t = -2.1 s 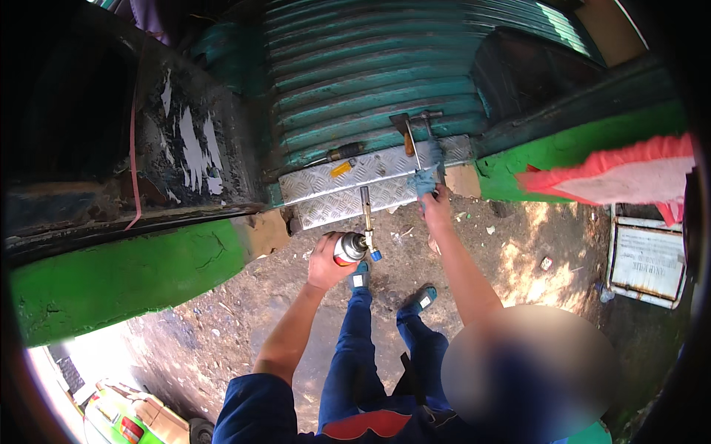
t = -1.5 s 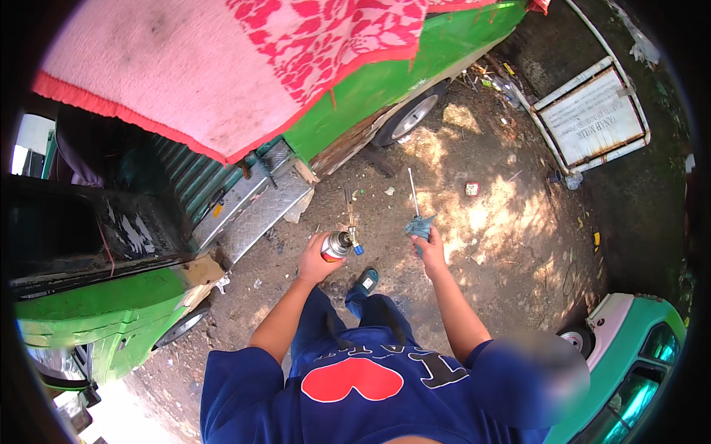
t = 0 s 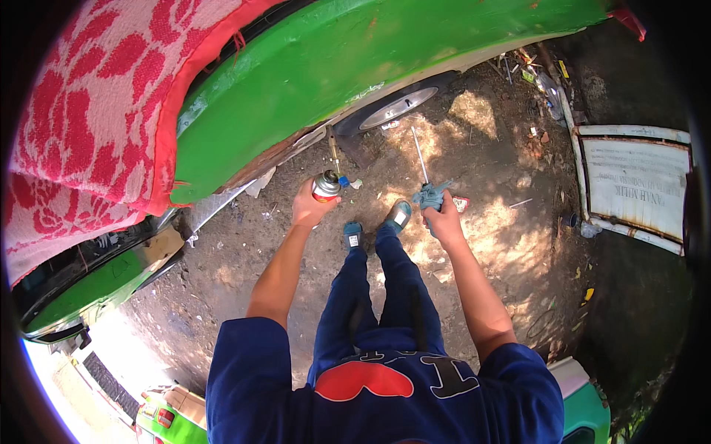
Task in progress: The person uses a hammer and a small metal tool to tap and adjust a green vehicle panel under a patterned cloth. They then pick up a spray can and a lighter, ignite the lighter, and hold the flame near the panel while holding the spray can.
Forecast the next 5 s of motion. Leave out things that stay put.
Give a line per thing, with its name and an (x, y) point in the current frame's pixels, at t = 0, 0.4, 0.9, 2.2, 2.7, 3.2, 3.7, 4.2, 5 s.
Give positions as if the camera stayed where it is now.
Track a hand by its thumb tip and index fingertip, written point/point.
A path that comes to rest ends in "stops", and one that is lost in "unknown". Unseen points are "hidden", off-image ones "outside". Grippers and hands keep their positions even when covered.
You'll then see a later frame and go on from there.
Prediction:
gas canister with torch head: (327, 185) (325, 179) (323, 177) (318, 178) (319, 178) (319, 178) (321, 176) (319, 179) (313, 197)
screwdriver wrapped in blue rag: (428, 190) (418, 198) (409, 198) (413, 207) (412, 208) (412, 208) (413, 207) (386, 171) (352, 144)
left hand: (339, 201)/(317, 180) (340, 193)/(320, 176) (336, 190)/(319, 176) (333, 191)/(317, 177) (333, 191)/(317, 178) (333, 190)/(317, 178) (335, 189)/(319, 176) (333, 192)/(317, 178) (326, 210)/(311, 190)
right hand: (424, 208)/(427, 196) (412, 216)/(415, 204) (402, 215)/(407, 205) (406, 224)/(412, 214) (405, 225)/(411, 213) (405, 226)/(410, 214) (407, 225)/(413, 214) (388, 191)/(396, 168) (362, 158)/(362, 144)

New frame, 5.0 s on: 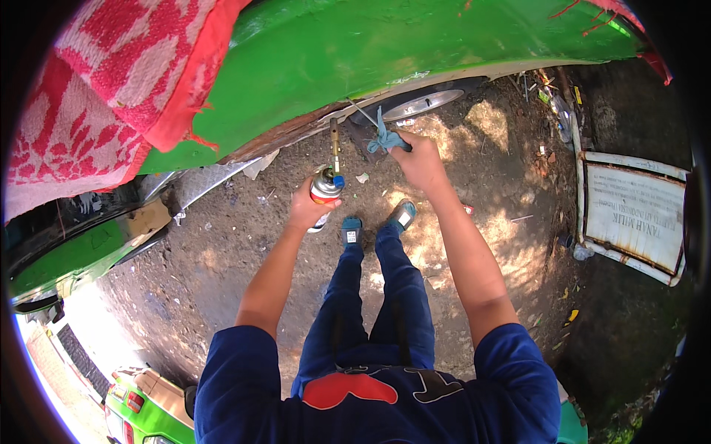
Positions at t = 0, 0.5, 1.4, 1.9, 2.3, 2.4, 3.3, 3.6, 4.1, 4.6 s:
gas canister with torch head: (325, 186) (328, 188) (336, 162) (343, 158) (347, 160) (346, 163) (350, 160) (350, 159) (355, 156) (360, 152)
screwdriver wrapped in blue rag: (382, 134) (394, 147) (426, 192) (432, 198) (432, 193) (433, 189) (439, 186) (442, 185) stops
left hand: (339, 203)/(324, 178) (341, 206)/(325, 184) (349, 178)/(332, 161) (356, 175)/(341, 159) (359, 176)/(344, 161) (359, 177)/(344, 161) (364, 175)/(348, 158) (364, 174)/(346, 157) (367, 172)/(351, 155) (374, 169)/(359, 153)
right hand: (392, 150)/(392, 136) (404, 165)/(406, 146) (429, 211)/(431, 195) (433, 214)/(436, 199) (432, 209)/(436, 194) (431, 204)/(436, 189) (437, 200)/(441, 185) (440, 199)/(445, 185) stops

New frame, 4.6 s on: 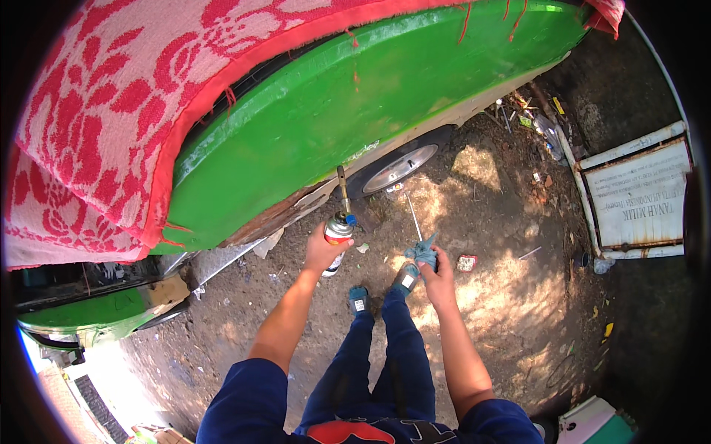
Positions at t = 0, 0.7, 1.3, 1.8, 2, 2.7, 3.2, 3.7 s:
gas canister with torch head: (339, 228) (339, 228) (341, 227) (338, 229) (335, 231) (334, 232) (326, 235) (327, 236)
screwdriver wrapped in blue rag: (423, 248) (423, 250) (424, 252) (422, 253) (418, 254) (415, 255) stops
left hand: (353, 241)/(338, 228) (352, 242)/(338, 229) (354, 242)/(340, 226) (350, 243)/(338, 228) (347, 246)/(334, 231) (346, 246)/(333, 231) (339, 250)/(326, 234) (341, 251)/(327, 235)
right hand: (420, 260)/(425, 247) (421, 262)/(427, 248) (421, 265)/(427, 251) (420, 267)/(426, 253) (416, 267)/(423, 253) (413, 269)/(420, 254) stops

